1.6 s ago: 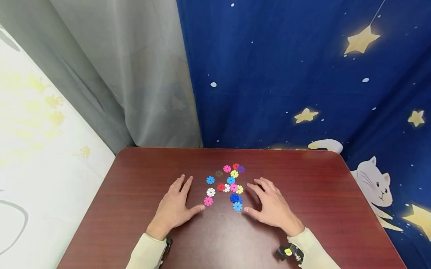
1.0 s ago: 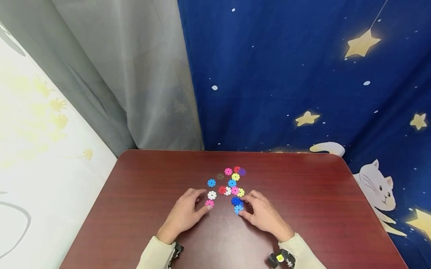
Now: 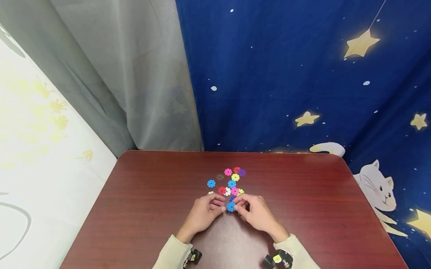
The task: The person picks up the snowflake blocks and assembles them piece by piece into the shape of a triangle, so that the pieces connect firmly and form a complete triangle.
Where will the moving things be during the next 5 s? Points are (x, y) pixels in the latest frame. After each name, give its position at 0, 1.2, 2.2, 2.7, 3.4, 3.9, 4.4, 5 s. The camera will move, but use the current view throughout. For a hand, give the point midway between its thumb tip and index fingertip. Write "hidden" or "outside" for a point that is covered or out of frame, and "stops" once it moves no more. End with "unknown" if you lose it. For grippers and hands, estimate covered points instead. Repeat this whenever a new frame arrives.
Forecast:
light blue snowflake block: (231, 207) (222, 206) stops

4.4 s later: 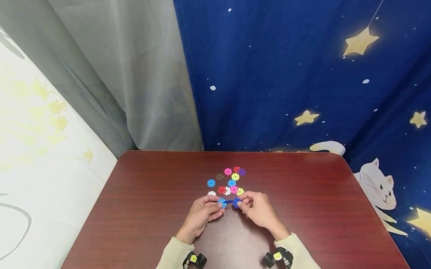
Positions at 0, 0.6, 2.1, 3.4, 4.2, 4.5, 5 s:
yellow snowflake block: (240, 191) (240, 191) (240, 192) (241, 195) (238, 199) stops
right hand: (234, 204) (232, 201) (239, 194) (237, 197) (233, 201) stops

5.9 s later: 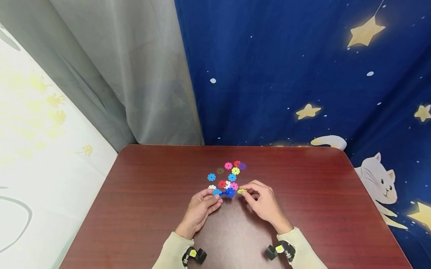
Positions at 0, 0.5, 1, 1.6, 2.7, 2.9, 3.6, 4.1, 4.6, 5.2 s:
yellow snowflake block: (242, 191) (241, 191) (240, 192) (238, 194) (235, 194) (234, 194) (234, 194) (235, 194) (232, 192) (230, 190)
right hand: (237, 192) (236, 190) (235, 193) (232, 194) (230, 197) (229, 197) (229, 196) (231, 196) (234, 191) (230, 189)

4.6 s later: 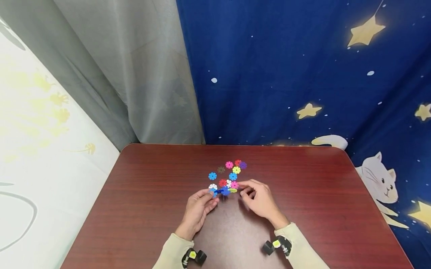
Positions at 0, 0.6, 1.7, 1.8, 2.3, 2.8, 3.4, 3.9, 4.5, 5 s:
light blue snowflake block: (213, 192) (212, 191) (213, 192) (212, 192) (213, 193) (213, 195) (213, 193) (209, 194) (205, 194) (200, 192)
dark blue snowflake block: (220, 191) (217, 191) (218, 191) (218, 191) (219, 193) (219, 195) (219, 193) (215, 193) (211, 194) (205, 195)
dark blue snowflake block: (226, 191) (223, 190) (223, 190) (223, 190) (225, 192) (226, 195) (225, 193) (222, 192) (217, 194) (210, 198)
yellow snowflake block: (233, 191) (231, 189) (231, 188) (231, 188) (231, 192) (232, 194) (232, 192) (229, 192) (223, 195) (216, 201)
pink snowflake block: (234, 185) (235, 185) (239, 189) (239, 188) (238, 190) (238, 193) (238, 191) (236, 193) (230, 197) (223, 204)
left hand: (209, 193) (207, 193) (208, 193) (208, 193) (209, 194) (211, 196) (210, 194) (214, 194) (218, 199) (213, 204)
right hand: (235, 189) (231, 188) (236, 187) (236, 187) (235, 190) (234, 193) (235, 191) (232, 192) (228, 197) (220, 206)

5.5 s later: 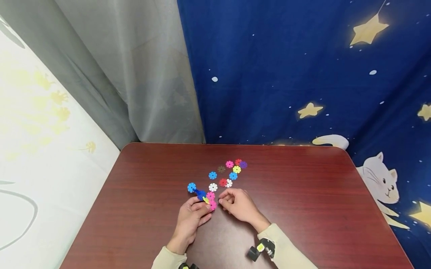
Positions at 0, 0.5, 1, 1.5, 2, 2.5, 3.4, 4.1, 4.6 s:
light blue snowflake block: (192, 188) (192, 184) (193, 183) (198, 182) (200, 183) (199, 185) (198, 184) (199, 185) (201, 181)
dark blue snowflake block: (197, 192) (196, 189) (197, 189) (202, 187) (203, 188) (202, 190) (202, 189) stops
pink snowflake block: (211, 196) (210, 196) (216, 199) (219, 200) (219, 201) (219, 204) (219, 200) stops
white snowflake block: (213, 188) (213, 188) (213, 188) (213, 188) (213, 188) (213, 188) (213, 188) (216, 189) (228, 190)
right hand: (215, 201) (206, 196) (211, 198) (215, 201) (214, 202) (214, 205) (210, 186) (212, 188) (224, 190)

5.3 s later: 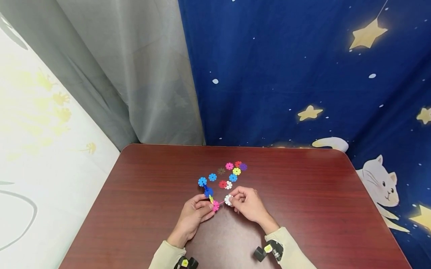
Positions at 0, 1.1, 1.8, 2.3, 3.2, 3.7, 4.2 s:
red snowflake block: (223, 185) (223, 185) (223, 185) (223, 185) (229, 190) (235, 196) (233, 197)
right hand: (225, 200) (223, 203) (222, 204) (221, 186) (225, 190) (230, 197) (228, 199)

